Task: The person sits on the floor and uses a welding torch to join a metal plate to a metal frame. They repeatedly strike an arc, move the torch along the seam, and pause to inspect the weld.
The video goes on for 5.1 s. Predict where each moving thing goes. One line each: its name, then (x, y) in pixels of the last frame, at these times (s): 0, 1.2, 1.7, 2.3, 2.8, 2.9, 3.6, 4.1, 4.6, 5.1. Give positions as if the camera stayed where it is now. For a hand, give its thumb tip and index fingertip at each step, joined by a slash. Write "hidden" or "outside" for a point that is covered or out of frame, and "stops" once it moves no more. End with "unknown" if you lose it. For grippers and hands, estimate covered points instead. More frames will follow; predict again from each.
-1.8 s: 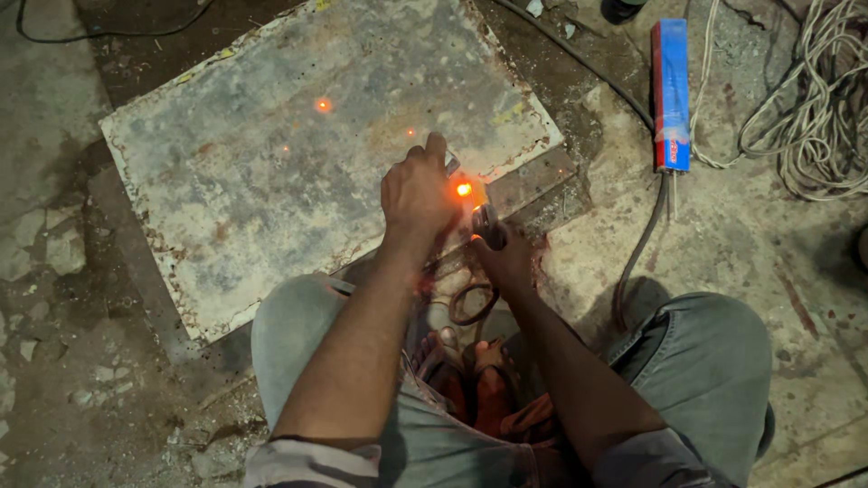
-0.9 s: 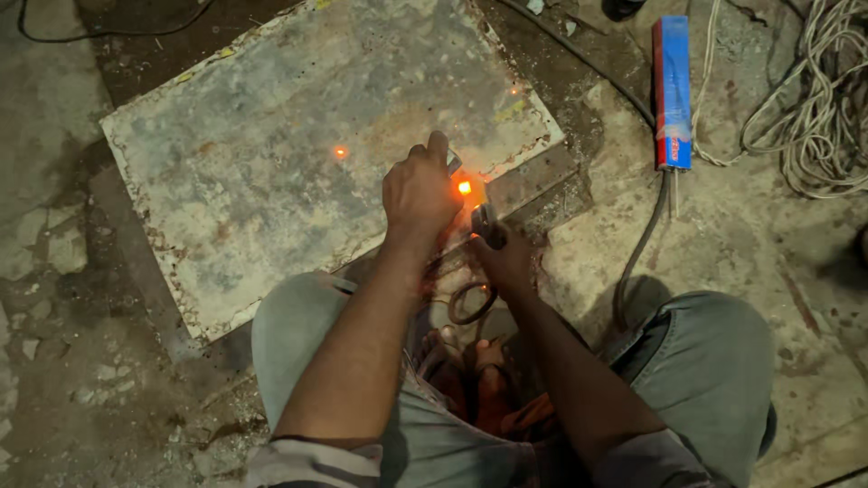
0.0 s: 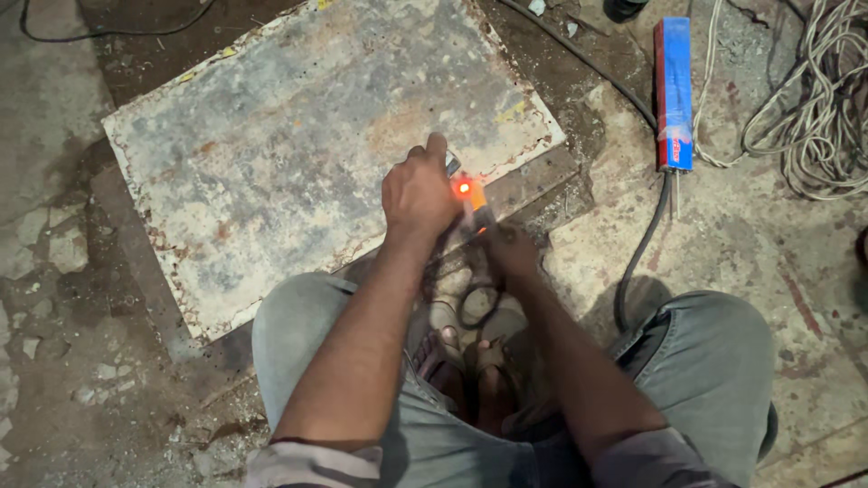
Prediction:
black and orange electrode holder: (484, 220) (545, 225) (590, 242) (588, 250) (586, 258) stops
metal-handled hammer: (450, 167) (450, 167) (451, 166) (593, 137) (502, 212) (501, 183) (565, 134) (517, 206) (632, 138) (499, 160)
left hand: (459, 181)/(436, 153) (454, 183)/(436, 157) (456, 187)/(429, 147) (443, 100)/(427, 90) (316, 100)/(303, 102) (311, 100)/(297, 101) (320, 98)/(302, 96) (316, 102)/(298, 104) (316, 110)/(296, 108) (399, 112)/(395, 133)
right hand: (474, 239)/(487, 230) (552, 213)/(541, 234) (558, 250)/(595, 246) (563, 180)/(564, 176) (503, 222)/(520, 218) (500, 211)/(515, 209) (558, 174)/(560, 188) (521, 200)/(544, 192) (542, 168)/(555, 170) (495, 204)/(503, 203)

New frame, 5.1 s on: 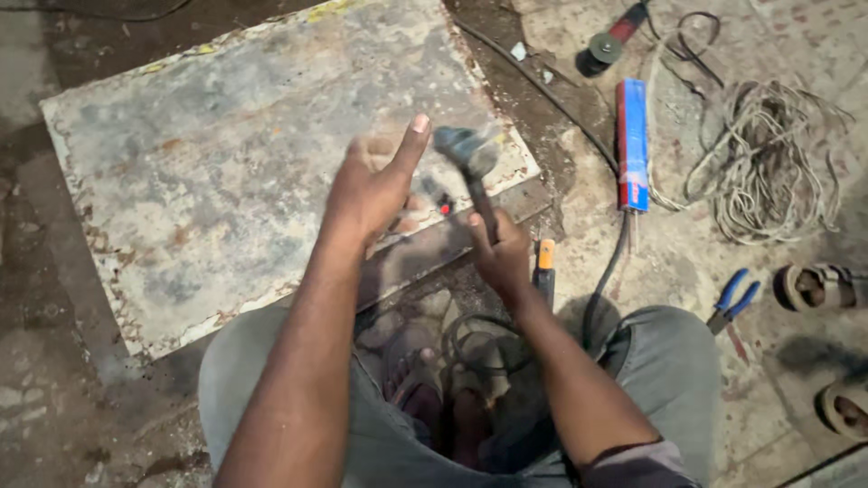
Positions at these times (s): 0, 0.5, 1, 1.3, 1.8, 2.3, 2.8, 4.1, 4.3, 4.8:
black and orange electrode holder: (544, 278) (544, 278) (544, 278) (544, 278) (544, 278) (544, 278) (544, 278) (534, 294) (549, 285) (694, 248)
metal-handled hammer: (476, 183) (419, 234) (437, 263) (455, 274) (463, 320) (417, 331) (404, 315) (429, 380) stops
long welding electrode rod: hidden hidden hidden hidden (622, 240) (606, 269) hidden (375, 142) (375, 143) (288, 151)
left hand: (419, 126)/(398, 145) (433, 237)/(416, 212) (449, 275)/(449, 243) (461, 284)/(458, 252) (470, 375)/(486, 345) (405, 395)/(409, 384) (409, 355)/(406, 340) (419, 173)/(430, 189) (406, 166)/(426, 185) (365, 162)/(392, 165)
right hand: (471, 224)/(475, 223) (461, 245)/(471, 215) (524, 260)/(538, 268) (531, 261)/(538, 258) (611, 266)/(606, 261) (592, 341)/(584, 343) (729, 362)/(714, 358) (515, 295)/(527, 310) (545, 270)/(548, 276) (667, 253)/(662, 257)

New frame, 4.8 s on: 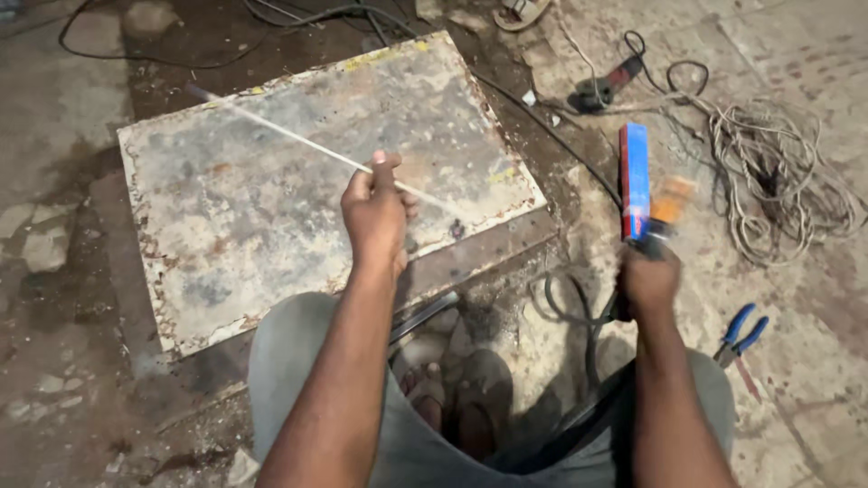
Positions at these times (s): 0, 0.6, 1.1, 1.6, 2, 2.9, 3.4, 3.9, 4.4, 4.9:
black and orange electrode holder: (652, 244) (550, 281) (568, 276) (559, 274) (551, 276) (530, 283) (489, 299) (519, 266) (508, 254) (527, 274)
metal-handled hammer: (415, 323) (415, 323) (415, 323) (415, 323) (415, 323) (415, 323) (415, 323) (415, 323) (402, 310) (372, 275)
long welding electrode rod: (325, 152) (408, 188) (458, 218) (431, 208) (415, 197) (387, 184) (342, 209) (486, 173) (450, 157) (445, 175)
left hand: (378, 160)/(398, 167) (457, 194)/(453, 189) (461, 229)/(458, 216) (448, 211)/(438, 208) (443, 207)/(436, 197) (414, 194)/(380, 177) (364, 210)/(317, 169) (347, 357)/(320, 383) (363, 335)/(338, 357) (334, 235)/(306, 214)
right hand: (634, 252)/(632, 258) (540, 302)/(530, 296) (558, 295)/(544, 284) (551, 294)/(540, 285) (541, 295)/(538, 296) (517, 298)/(517, 300) (485, 315)/(484, 317) (501, 275)/(501, 277) (488, 267)/(492, 269) (521, 292)/(525, 293)

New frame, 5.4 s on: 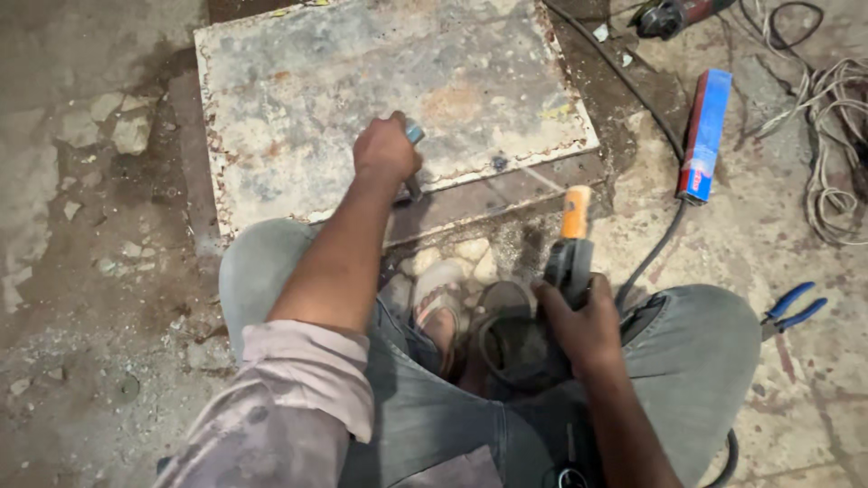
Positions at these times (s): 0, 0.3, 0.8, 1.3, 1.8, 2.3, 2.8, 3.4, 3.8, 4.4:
black and orange electrode holder: (570, 264) (570, 260) (571, 266) (534, 272) (547, 277) (539, 269) (529, 265) (540, 265) (536, 261) (566, 291)
metal-handled hammer: (412, 156) (431, 88) (430, 115) (447, 124) (447, 122) (450, 123) (447, 114) stops
long welding electrode rod: (529, 172) (510, 151) (523, 172) (494, 179) (522, 188) (521, 181) (513, 178) (528, 181) (533, 181) (552, 194)
left hand: (413, 157)/(404, 129) (422, 99)/(414, 68) (428, 139)/(427, 115) (435, 141)/(439, 118) (433, 138)/(432, 116) (426, 149)/(426, 119) stops
right hand: (539, 283)/(566, 289) (539, 284)/(565, 289) (543, 289)/(557, 294) (499, 300)/(542, 297) (513, 300)/(550, 301) (509, 291)/(542, 292) (499, 295)/(542, 290) (503, 292)/(551, 279) (501, 289)/(545, 282) (553, 276)/(555, 286)

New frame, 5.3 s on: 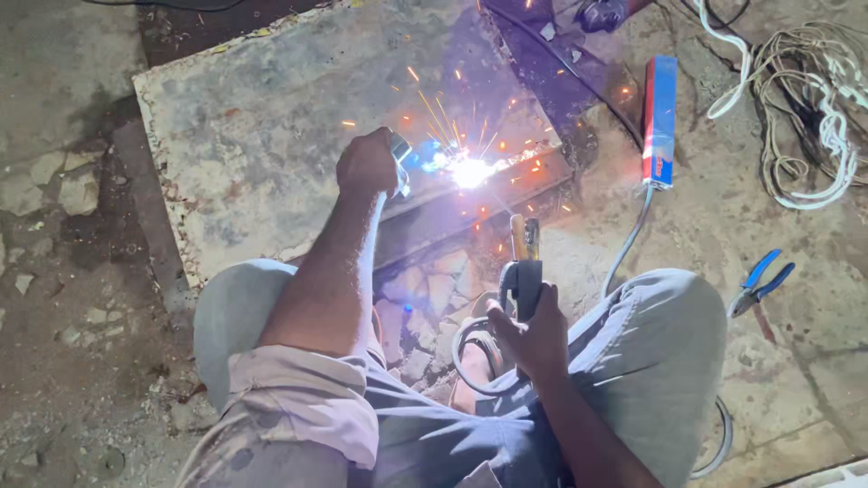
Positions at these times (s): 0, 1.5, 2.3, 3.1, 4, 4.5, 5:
black and orange electrode holder: (525, 277) (524, 275) (495, 286) (483, 295) (478, 293) (482, 294) (495, 291)
long welding electrode rod: (496, 198) (493, 193) (446, 210) (434, 212) (429, 213) (439, 216) (441, 211)
left hand: (396, 172)/(388, 141) (401, 182)/(388, 149) (393, 163)/(375, 140) stops
right hand: (491, 306)/(524, 295) (491, 304)/(526, 297) (470, 322)/(506, 305) (463, 335)/(500, 313) (463, 338)/(497, 309) (463, 338)/(501, 310) (470, 329)/(507, 306)

